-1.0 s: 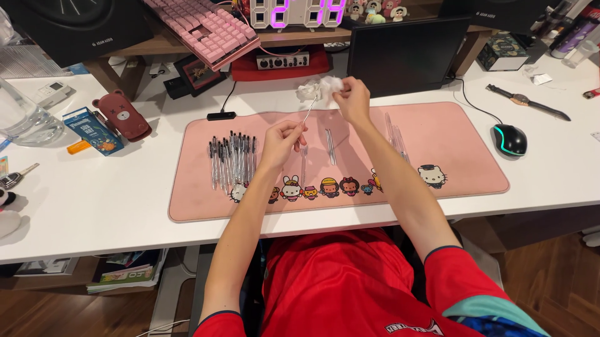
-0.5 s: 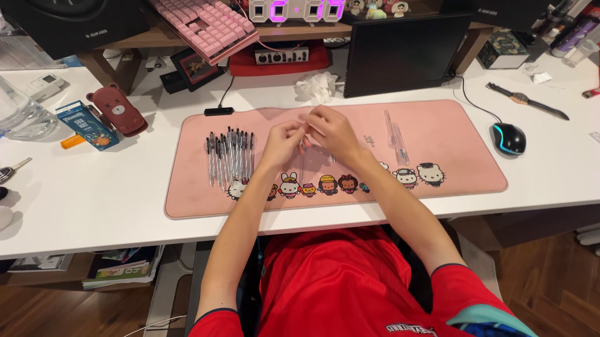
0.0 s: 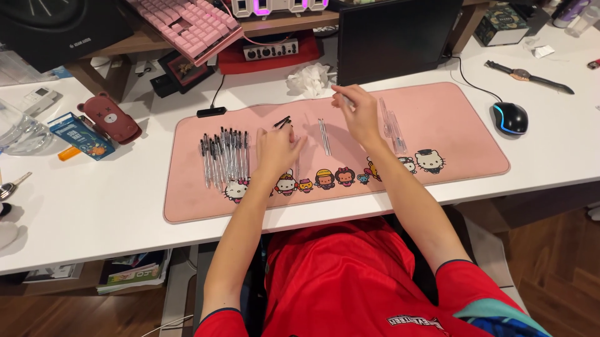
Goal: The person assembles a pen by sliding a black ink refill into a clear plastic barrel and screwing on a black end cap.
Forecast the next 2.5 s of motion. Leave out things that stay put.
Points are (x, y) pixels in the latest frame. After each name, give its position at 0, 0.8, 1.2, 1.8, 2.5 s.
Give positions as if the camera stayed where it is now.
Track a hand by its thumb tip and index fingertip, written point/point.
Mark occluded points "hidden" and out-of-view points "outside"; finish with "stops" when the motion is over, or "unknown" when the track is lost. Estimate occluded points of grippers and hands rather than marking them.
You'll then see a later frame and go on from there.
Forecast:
thin pen ink refill: (345, 97) (348, 90) (341, 94) (337, 97) (316, 116)
clear plastic pen barrel: (298, 157) (301, 131) (303, 138) (304, 140) (299, 143)
left hand: (306, 137)/(291, 142) (298, 123)/(310, 123) (304, 126)/(314, 130) stops
right hand: (336, 95)/(331, 89) (357, 83)/(364, 69) (349, 86)/(354, 69) (346, 86)/(355, 72) (322, 101)/(323, 95)

